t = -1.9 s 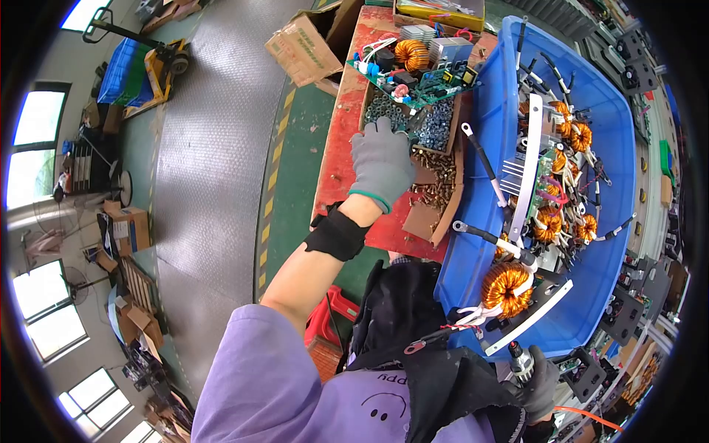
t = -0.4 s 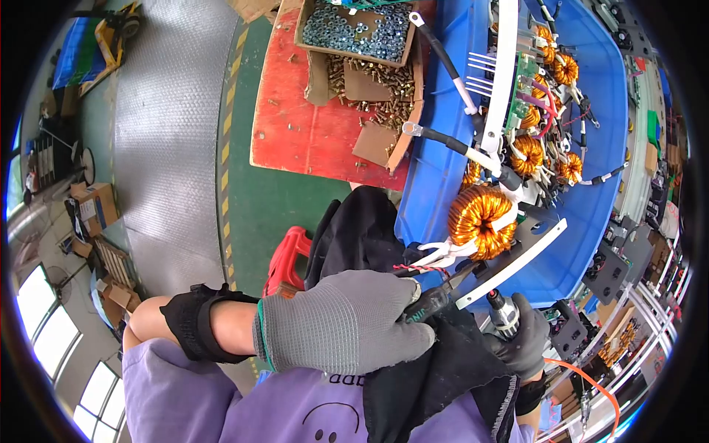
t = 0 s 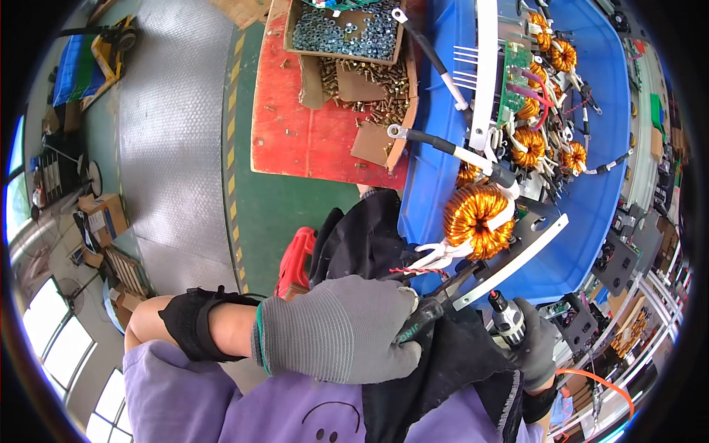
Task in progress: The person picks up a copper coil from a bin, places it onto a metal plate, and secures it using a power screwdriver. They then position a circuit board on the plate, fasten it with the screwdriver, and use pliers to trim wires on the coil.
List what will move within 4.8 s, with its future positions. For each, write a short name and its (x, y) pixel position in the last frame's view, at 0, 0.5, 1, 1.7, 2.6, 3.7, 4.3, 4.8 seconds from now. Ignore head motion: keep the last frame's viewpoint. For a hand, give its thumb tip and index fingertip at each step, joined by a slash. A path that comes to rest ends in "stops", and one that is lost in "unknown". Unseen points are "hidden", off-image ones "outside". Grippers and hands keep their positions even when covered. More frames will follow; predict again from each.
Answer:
power screwdriver: (507, 319) (507, 314) (507, 311) (505, 314) (505, 314) (564, 258) hidden hidden
green-handled pliers: (434, 303) (430, 297) (423, 294) (439, 287) (445, 298) (319, 120) hidden hidden
metal plate with green circuit board: (517, 250) (517, 250) (517, 250) (517, 250) (517, 250) (515, 265) (660, 194) (607, 104)
copper coil with leads: (479, 220) (479, 220) (479, 220) (479, 220) (479, 220) (498, 220) (642, 160) (606, 42)
metal plate with green circuit board: (496, 72) (496, 72) (496, 72) (496, 72) (496, 72) (496, 72) (631, 106) (550, 362)
left hand: (407, 351)/(372, 326) (400, 341)/(370, 314) (399, 347)/(365, 320) (413, 340)/(380, 313) (419, 347)/(386, 312) (342, 139)/(316, 120) (639, 97)/(593, 28) (506, 421)/(561, 362)
right hand: (483, 347)/(520, 300) (492, 333)/(525, 300) (488, 337)/(527, 296) (486, 336)/(524, 296) (493, 324)/(526, 297) (532, 286)/(563, 243) unknown

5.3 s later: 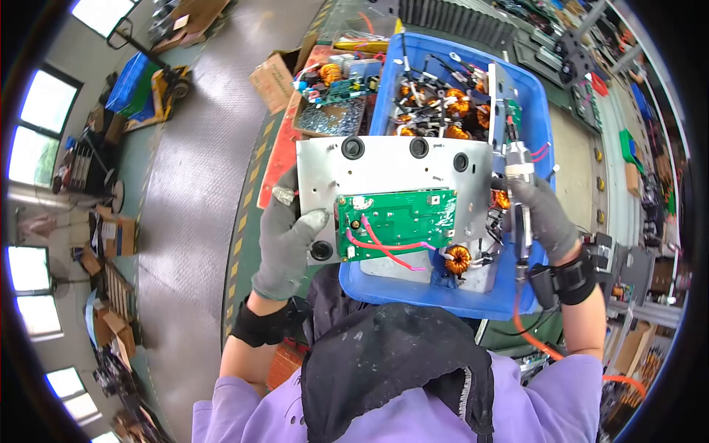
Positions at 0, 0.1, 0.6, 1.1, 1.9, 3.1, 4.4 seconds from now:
power screwdriver: (518, 166) (523, 168) (517, 137) (351, 252) (361, 298) (494, 267) (421, 224)
metal plate with green circuit board: (393, 199) (407, 199) (456, 200) (365, 217) (380, 250) stops
left hand: (324, 216)/(318, 161) (336, 214)/(326, 165) (336, 248)/(361, 235) (311, 236)/(330, 219) (324, 257)/(341, 253) (335, 152)/(327, 149) (360, 162)/(375, 143)
right hand: (513, 177)/(501, 173) (521, 173)/(507, 173) (502, 190)/(500, 145) (349, 281)/(341, 241) (347, 322)/(345, 272) (464, 299)/(505, 264) (406, 277)/(433, 200)

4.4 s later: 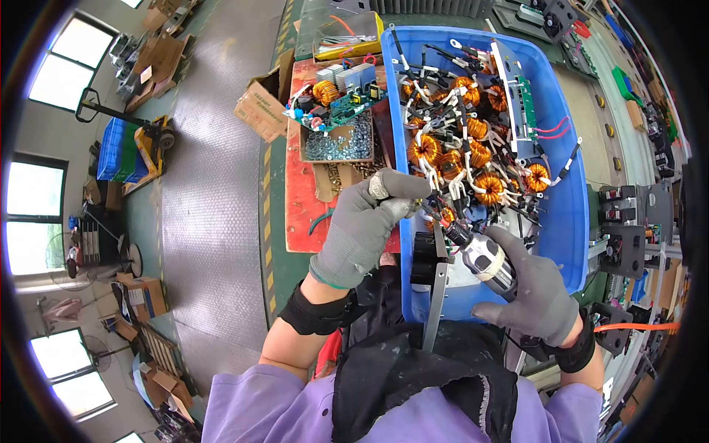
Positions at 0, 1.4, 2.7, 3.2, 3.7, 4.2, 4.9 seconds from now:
power screwdriver: (485, 258) (557, 269) (536, 242) (519, 295) (512, 293) (514, 293) (520, 288)
copper coil with leads: hidden (444, 127) (313, 295) (373, 305) (390, 282) (411, 273) (418, 280)
small brass screw: (424, 204) (544, 207) hidden (462, 274) hidden hidden hidden
left hand: (408, 208)/(419, 182) (437, 148)/(443, 153) (268, 338)/(276, 277) (334, 316)/(355, 282) (343, 309)/(345, 280) (356, 304)/(353, 281) (364, 310)/(361, 285)
right hand: (480, 313)/(492, 230) (535, 308)/(562, 251) (530, 299)/(534, 219) (523, 330)/(515, 274) (514, 333)/(504, 272) (511, 330)/(507, 270) (527, 318)/(509, 267)

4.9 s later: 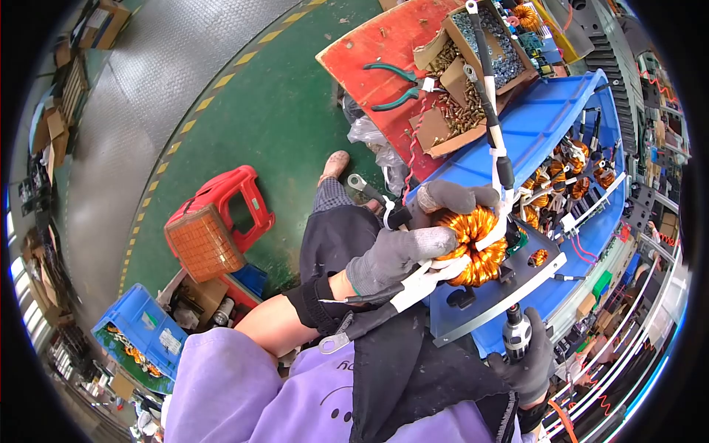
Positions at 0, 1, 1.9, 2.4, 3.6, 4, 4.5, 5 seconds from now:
copper coil with leads: (471, 245) (469, 252) (473, 248) (462, 257) (454, 246) stops
left hand: (448, 239)/(469, 202) (444, 264)/(468, 217) (450, 260)/(472, 217) (437, 275)/(460, 233) (495, 72)/(491, 70) (469, 43)/(472, 44) (557, 147)/(552, 139) (488, 247)/(493, 239)

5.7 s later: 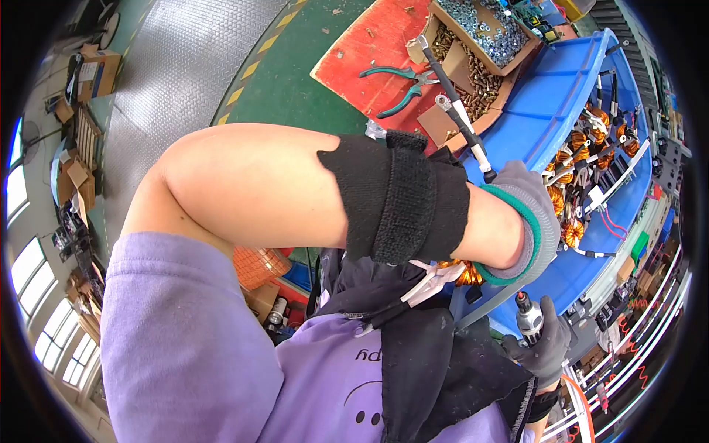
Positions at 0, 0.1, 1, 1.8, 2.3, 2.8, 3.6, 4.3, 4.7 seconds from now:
power screwdriver: (530, 319) (530, 318) (535, 318) (544, 309) (531, 335) (530, 334) (531, 332) (553, 328) (537, 342)
small brass screw: hidden hidden hidden hidden hidden hidden hidden (581, 244) (557, 290)
left hand: (505, 254)/(509, 239) (500, 257)/(505, 242) (474, 258)/(487, 247) (512, 133)/(515, 112) (471, 103)/(468, 94) (461, 123)/(463, 114) (452, 96)/(456, 95) (602, 227)/(580, 231) (581, 298)/(577, 277)
right hand: (510, 340)/(546, 298) (509, 340)/(547, 297) (523, 337)/(555, 299) (538, 321)/(570, 286) (502, 347)/(556, 318) (504, 346)/(555, 317) (501, 347)/(553, 315) (516, 367)/(571, 298) (512, 371)/(562, 312)

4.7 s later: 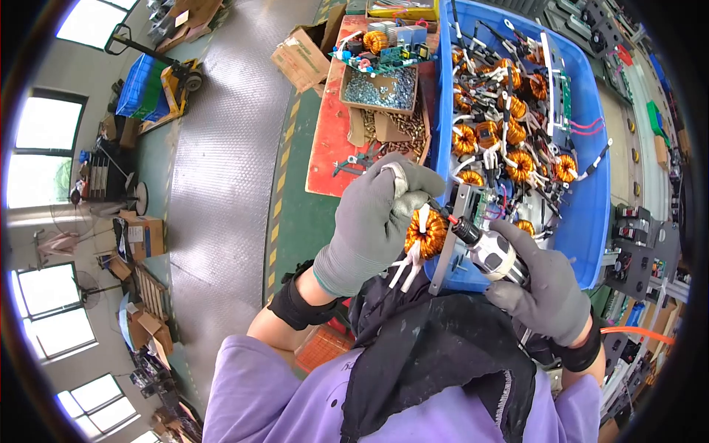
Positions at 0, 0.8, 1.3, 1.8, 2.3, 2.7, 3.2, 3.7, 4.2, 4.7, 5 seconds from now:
power screwdriver: (494, 255) (517, 298) (548, 314) (517, 318) (513, 316) (511, 317) (509, 319) (505, 315) (505, 311) (510, 307) (512, 305)
copper coil with leads: (424, 233) (420, 224) (456, 238) (455, 235) (453, 233) (447, 232) (430, 224) (423, 227) (432, 232) stops
small brass screw: (430, 200) (470, 258) (518, 272) (490, 281) (484, 278) (483, 278) (490, 280) (481, 278) (471, 276) hidden hidden
left hand: (424, 187)/(424, 181) (452, 256)/(436, 214) (486, 272)/(474, 216) (496, 275)/(466, 212) (492, 275)/(471, 213) (492, 273)/(465, 211) (464, 267)/(456, 222) (458, 266)/(455, 217) (473, 274)/(468, 213) (431, 231)/(429, 207) (356, 164)/(347, 153)
right hand: (486, 291)/(505, 219) (514, 341)/(522, 281) (543, 347)/(554, 297) (517, 348)/(525, 302) (513, 347)/(519, 300) (509, 346)/(518, 300) (507, 345)/(518, 303) (505, 343)/(515, 301) (509, 335)/(516, 294) (502, 344)/(518, 284) (497, 342)/(521, 286)

